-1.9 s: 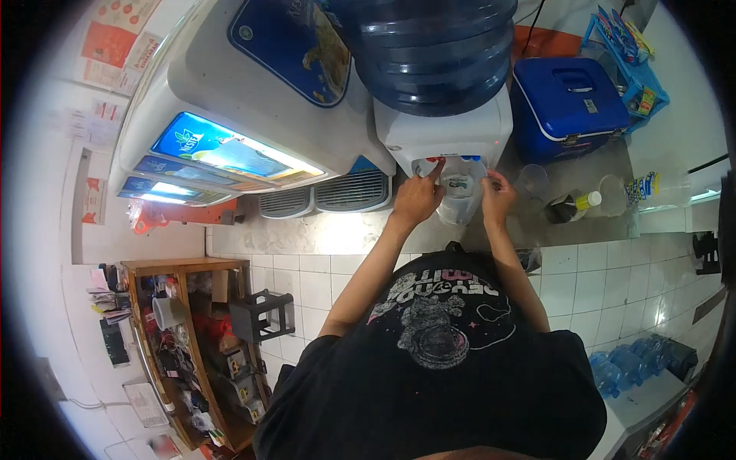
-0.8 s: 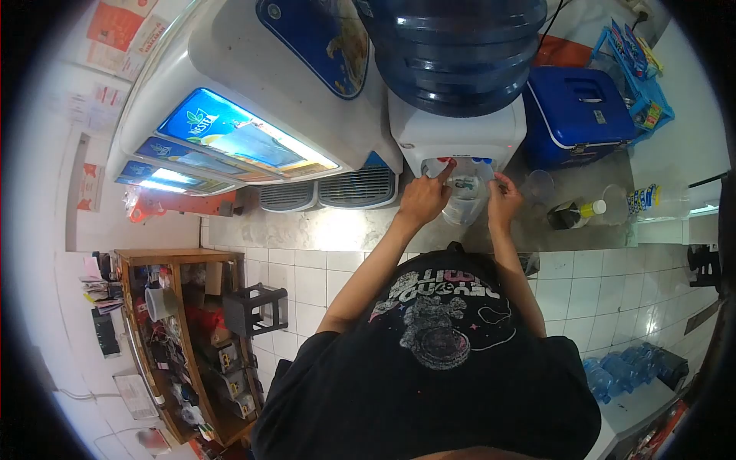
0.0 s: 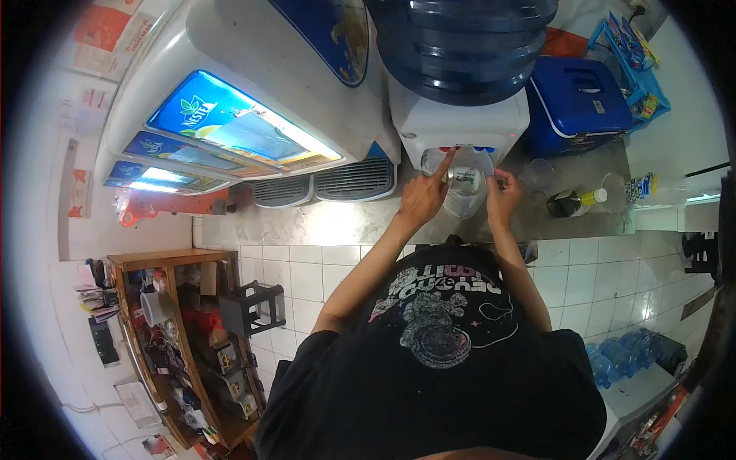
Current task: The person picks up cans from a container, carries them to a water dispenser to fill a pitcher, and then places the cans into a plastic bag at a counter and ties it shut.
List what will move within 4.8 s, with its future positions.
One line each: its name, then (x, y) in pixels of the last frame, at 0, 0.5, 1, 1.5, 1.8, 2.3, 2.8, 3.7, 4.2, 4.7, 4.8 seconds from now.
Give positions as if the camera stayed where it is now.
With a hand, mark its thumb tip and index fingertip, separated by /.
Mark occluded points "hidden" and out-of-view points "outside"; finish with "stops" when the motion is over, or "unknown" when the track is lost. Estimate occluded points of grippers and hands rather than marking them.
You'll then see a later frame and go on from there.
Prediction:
clear plastic pitcher: (465, 181) (440, 196) (437, 197) (437, 197) (437, 197) (437, 197) (437, 197) (437, 197) (437, 197) hidden hidden
small white and green can: (463, 177) (463, 177) (428, 194) (434, 200) (432, 202) (437, 203) (436, 204) (318, 298) hidden hidden hidden
left hand: (443, 187)/(450, 148) (417, 214)/(390, 174) (393, 219)/(373, 190) (382, 236)/(367, 209) (378, 239)/(369, 215) (375, 245)/(367, 222) (371, 255)/(364, 233) (435, 347)/(439, 344) (366, 375)/(373, 379) (337, 410)/(331, 403) (332, 409)/(329, 402)
right hand: (489, 175)/(493, 170) (465, 205)/(471, 198) (429, 203)/(426, 189) (437, 205)/(436, 194) (435, 208)/(435, 195) (437, 204)/(441, 188) (441, 198)/(443, 188) (285, 411)/(274, 395) (288, 381)/(284, 373) (312, 381)/(317, 377) (305, 386)/(310, 380)

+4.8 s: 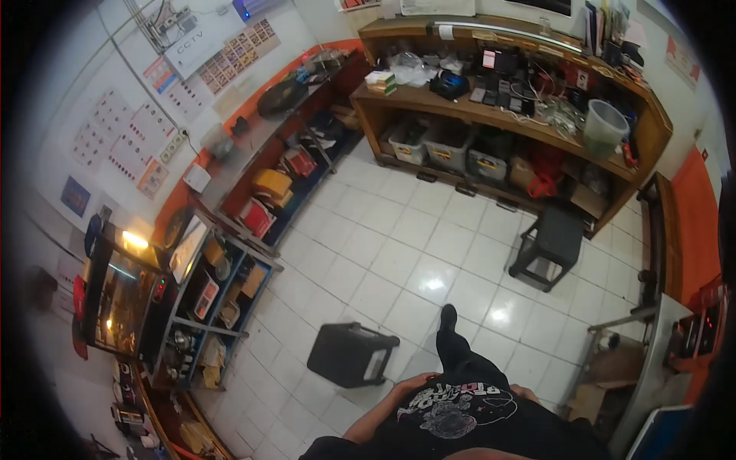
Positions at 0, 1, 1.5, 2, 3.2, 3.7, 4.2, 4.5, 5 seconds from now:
white and orange food box with label: (379, 78) (379, 78) (379, 78) (400, 63) (388, 49) (398, 58) (402, 66) (400, 60) (381, 30)
clear plastic bag: hidden hidden hidden hidden (400, 71) (412, 78) (406, 83) (412, 100) (401, 67)
left hand: (435, 382)/(443, 376) (344, 183)/(347, 187) (349, 92)/(350, 92) (394, 73)/(398, 66) (384, 63)/(395, 61) (388, 63)/(399, 61) (385, 61)/(396, 54) (384, 66)/(393, 62) (393, 59)/(403, 57)
right hand: (501, 392)/(499, 390) (394, 103)/(395, 103) (372, 85)/(374, 72) (395, 75)/(403, 62) (390, 73)/(403, 59) (403, 82)/(405, 71) (408, 94)/(412, 88) (401, 93)/(408, 90) (375, 71)/(380, 71)

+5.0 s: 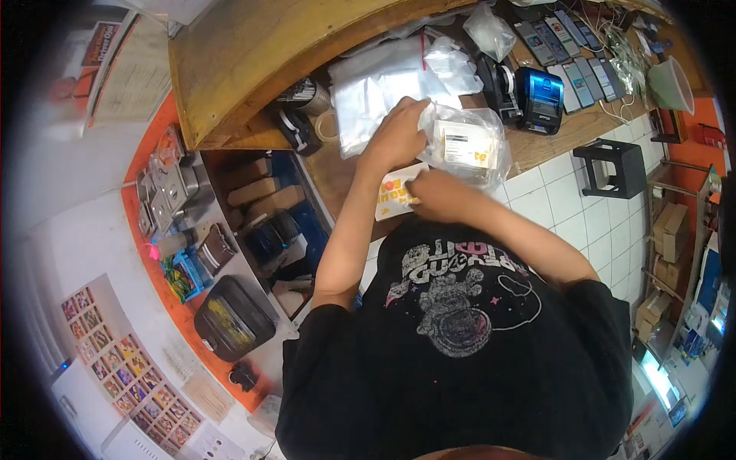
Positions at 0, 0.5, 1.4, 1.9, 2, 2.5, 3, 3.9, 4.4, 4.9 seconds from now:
white food box with orange lettering: (400, 192) (400, 213) (453, 157) (465, 164) (476, 161) stops
clear plastic bag: (469, 149) (473, 154) (458, 163) (452, 170) (462, 168) (494, 155) (471, 168) stops
left hand: (418, 134)/(425, 101) (426, 159)/(437, 105) (413, 189)/(410, 133) (409, 185)/(407, 149) (421, 177)/(428, 154) (444, 85)/(455, 80) (447, 90)/(453, 86) (435, 74)/(434, 71) (461, 83)/(463, 76) (444, 73)/(444, 72)
right hand: (425, 216)/(416, 192) (415, 233)/(379, 198) (471, 181)/(462, 145) (526, 175)/(529, 178) (531, 174)/(533, 176) (585, 150)/(588, 144) (505, 104)/(500, 95) (480, 106)/(475, 95) (464, 105)/(459, 91) (465, 102)/(458, 91)

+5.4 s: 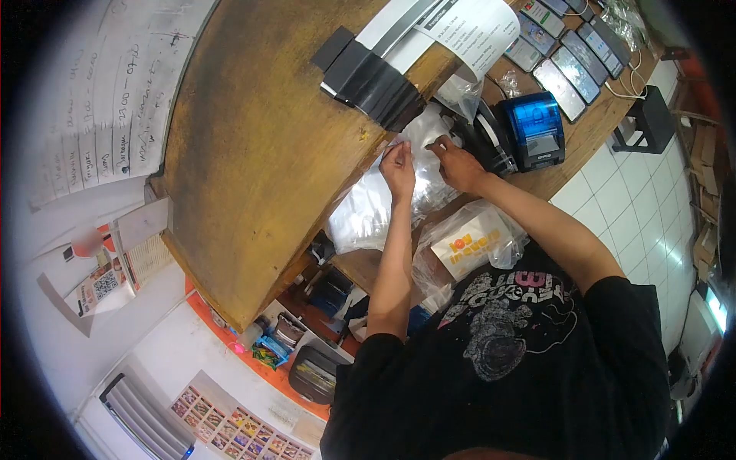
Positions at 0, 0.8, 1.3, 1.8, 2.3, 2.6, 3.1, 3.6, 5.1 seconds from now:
white food box with orange lettering: (473, 244) (473, 244) (473, 244) (473, 244) (473, 244) (473, 244) (457, 250) (463, 249) (466, 219)
clear plastic bag: (470, 248) (470, 248) (470, 248) (470, 248) (465, 251) (462, 252) (456, 255) (457, 253) (465, 221)
small clear plastic bag: (419, 143) (394, 187) (444, 224) (464, 240) (469, 279) (449, 317) (445, 238) (447, 245) (459, 211)
left hand: (409, 144)/(408, 145) (380, 220)/(380, 223) (453, 309)/(416, 306) (429, 303)/(431, 297) (427, 319)/(416, 309) (425, 340)/(405, 317) (460, 260)/(443, 238) (470, 253)/(465, 237) (467, 217)/(463, 215)
right hand: (445, 166)/(431, 148) (452, 163)/(433, 137) (457, 238)/(451, 232) (454, 233)/(457, 222) (505, 260)/(505, 240) (512, 330)/(503, 319) (468, 257)/(453, 235) (448, 260)/(444, 245) (492, 162)/(488, 152)

